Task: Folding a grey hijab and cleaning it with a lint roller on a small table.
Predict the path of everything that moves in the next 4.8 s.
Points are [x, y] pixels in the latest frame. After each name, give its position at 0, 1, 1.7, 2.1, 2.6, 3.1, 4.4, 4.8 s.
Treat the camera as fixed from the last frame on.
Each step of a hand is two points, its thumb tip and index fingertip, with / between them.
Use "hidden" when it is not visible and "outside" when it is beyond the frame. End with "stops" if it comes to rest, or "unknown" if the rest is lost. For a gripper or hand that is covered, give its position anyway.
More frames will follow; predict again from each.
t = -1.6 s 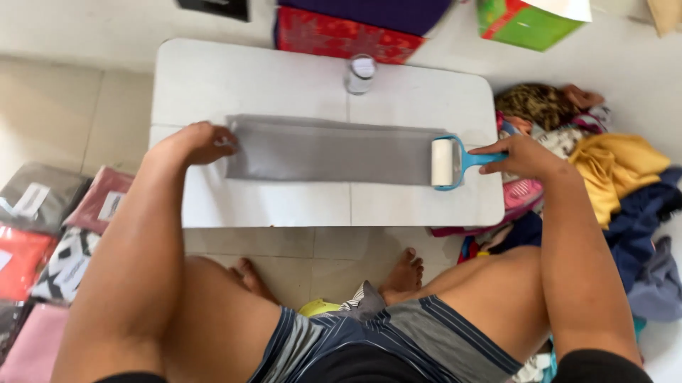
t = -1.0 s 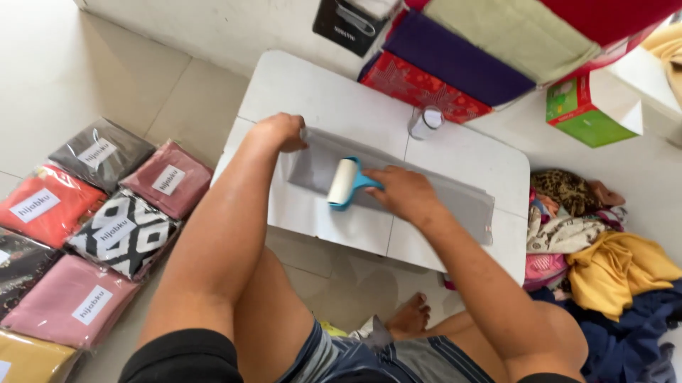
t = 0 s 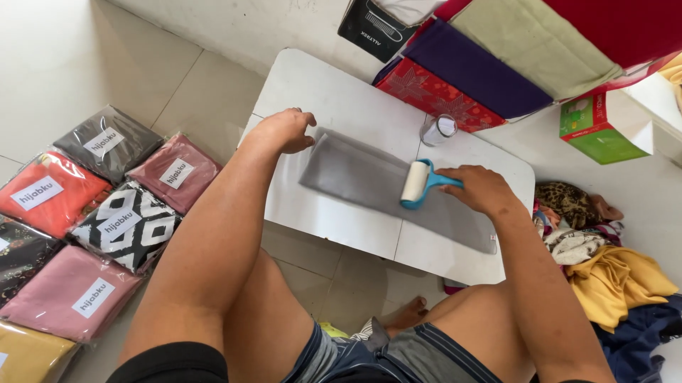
grey hijab: [396, 188] [396, 188] [396, 188] [396, 188] [396, 188] [396, 188] [401, 195] [405, 203]
blue-handled lint roller: [426, 183] [369, 162] [495, 220] [609, 142] [595, 147] [606, 143] stops
left hand: [309, 142]/[310, 125] [316, 173]/[314, 150] [319, 165]/[308, 145] [306, 158]/[301, 136] [316, 161]/[332, 129] [329, 157]/[341, 139] [297, 177]/[310, 181] [313, 178]/[330, 159]
right hand: [447, 188]/[437, 175] [398, 172]/[388, 154] [528, 231]/[526, 216] [638, 198]/[677, 171] [639, 172]/outside [468, 206]/[477, 174] [473, 245]/[467, 235] [470, 237]/[472, 213]

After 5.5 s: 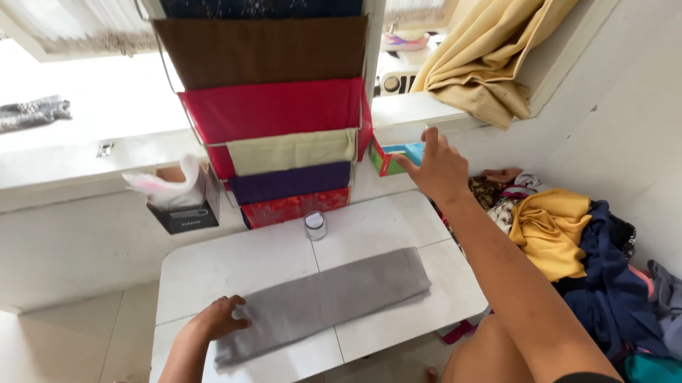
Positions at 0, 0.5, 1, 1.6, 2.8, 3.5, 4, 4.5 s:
blue-handled lint roller: [405, 152] [377, 161] [341, 274] [365, 269] [423, 252] [346, 285] [350, 288] [394, 279]
left hand: [245, 326]/[242, 306] [246, 309]/[248, 298] [253, 326]/[255, 314] [252, 323]/[250, 313] [253, 326]/[250, 313] [247, 329]/[245, 319] [247, 330]/[243, 321] [243, 332]/[239, 329]
right hand: [396, 157]/[428, 140] [398, 181]/[392, 157] [356, 267]/[346, 261] [381, 262]/[368, 256] [438, 249]/[426, 241] [364, 283]/[352, 275] [371, 286]/[359, 277] [416, 278]/[403, 268]

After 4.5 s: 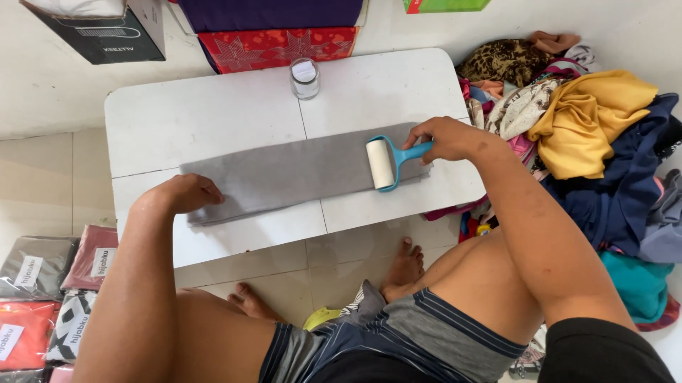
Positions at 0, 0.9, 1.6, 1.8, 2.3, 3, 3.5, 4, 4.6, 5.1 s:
blue-handled lint roller: [392, 161] [312, 173] [220, 194] [208, 195] [214, 185] [197, 176] [326, 150] [422, 132] [394, 155] [436, 66]
left hand: [219, 202]/[214, 197] [212, 220]/[205, 213] [193, 210]/[195, 204] [191, 192]/[193, 182] [189, 190]/[191, 175] [179, 174]/[175, 147] [217, 205]/[211, 167] [202, 191]/[198, 176] [222, 196]/[225, 197] [224, 190]/[227, 186]
right hand: [423, 165]/[409, 151] [333, 172]/[322, 161] [237, 193]/[217, 185] [226, 197]/[207, 186] [237, 183]/[219, 170] [216, 173]/[193, 165] [354, 148]/[333, 136] [453, 134]/[437, 120] [429, 159]/[404, 144] [471, 88]/[465, 57]

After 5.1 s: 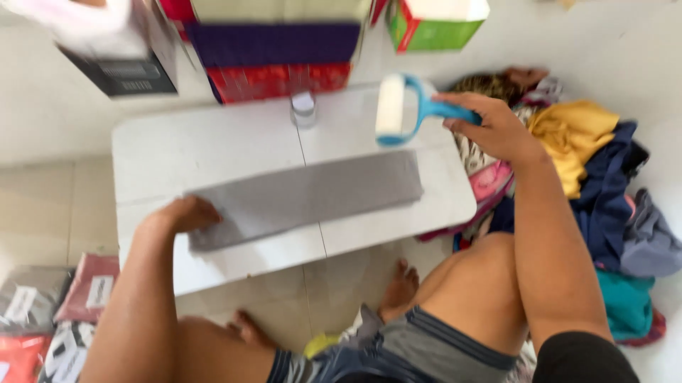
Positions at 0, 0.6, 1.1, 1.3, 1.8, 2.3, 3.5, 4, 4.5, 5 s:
grey hijab: [309, 196] [309, 196] [309, 196] [309, 196] [304, 189] [353, 198] [302, 209] stops
blue-handled lint roller: [411, 109] [463, 30] [453, 40] [453, 40] [453, 40] [453, 40] [453, 40] [453, 40] [453, 40] [432, 39]
left hand: [213, 221]/[216, 217] [226, 219]/[227, 203] [270, 183]/[255, 166] [264, 197]/[237, 180] [312, 173]/[287, 147] [363, 170]/[336, 153] [269, 203]/[247, 188] [288, 212]/[286, 189] [293, 218]/[262, 185] [262, 219]/[267, 199]
right hand: [443, 128]/[437, 102] [462, 25]/outside [392, 150]/[421, 152] [379, 168]/[402, 163] [385, 153]/[406, 145] [436, 141]/[440, 133] [330, 179]/[329, 168] [307, 204]/[306, 179] [320, 189]/[326, 157] [440, 48]/[465, 20]

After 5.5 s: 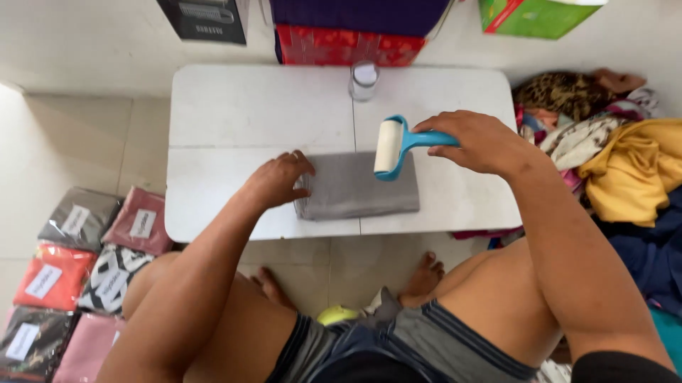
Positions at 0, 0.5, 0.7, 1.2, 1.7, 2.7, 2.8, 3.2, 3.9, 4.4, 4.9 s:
blue-handled lint roller: [405, 144] [406, 162] [410, 163] [416, 163] [365, 167] [325, 173] [311, 175] [336, 173] [412, 172] [385, 188] [383, 193]
left hand: [304, 193]/[309, 175] [307, 196]/[306, 167] [302, 198]/[306, 166] [296, 200]/[302, 166] [288, 199]/[292, 169] [275, 179]/[286, 157] [278, 176]/[290, 157] [311, 189]/[302, 172] [301, 211]/[305, 166] stops
right hand: [432, 149]/[420, 131] [431, 166]/[421, 155] [433, 165]/[423, 153] [439, 164]/[428, 154] [384, 165]/[373, 157] [343, 171]/[331, 163] [331, 177]/[316, 165] [362, 179]/[348, 164] [432, 175]/[423, 162] [408, 194]/[396, 181] [402, 197]/[393, 184]

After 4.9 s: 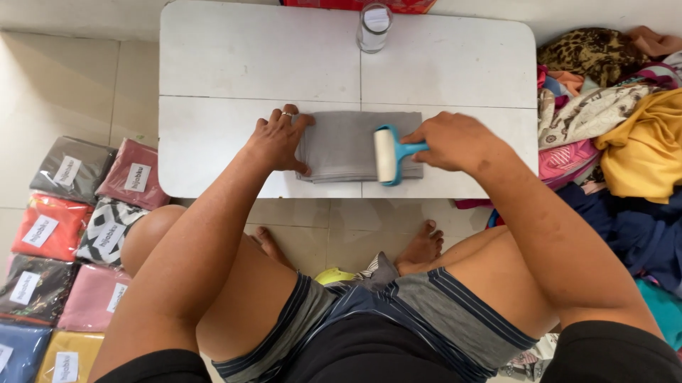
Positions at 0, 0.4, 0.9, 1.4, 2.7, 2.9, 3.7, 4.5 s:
blue-handled lint roller: [396, 153] [337, 155] [342, 155] [424, 149] [330, 135] [319, 136] [447, 136] [410, 150]
left hand: [305, 173]/[309, 122] [298, 175]/[305, 123] [299, 153]/[310, 138] [312, 157]/[310, 143] [285, 149]/[292, 133] [279, 133]/[285, 119] [305, 162]/[317, 135] [307, 157]/[313, 139]
right hand: [417, 158]/[408, 143] [355, 159]/[344, 148] [367, 160]/[354, 147] [452, 156]/[440, 140] [351, 137]/[337, 122] [340, 137]/[327, 123] [471, 144]/[461, 126] [431, 155]/[439, 142]

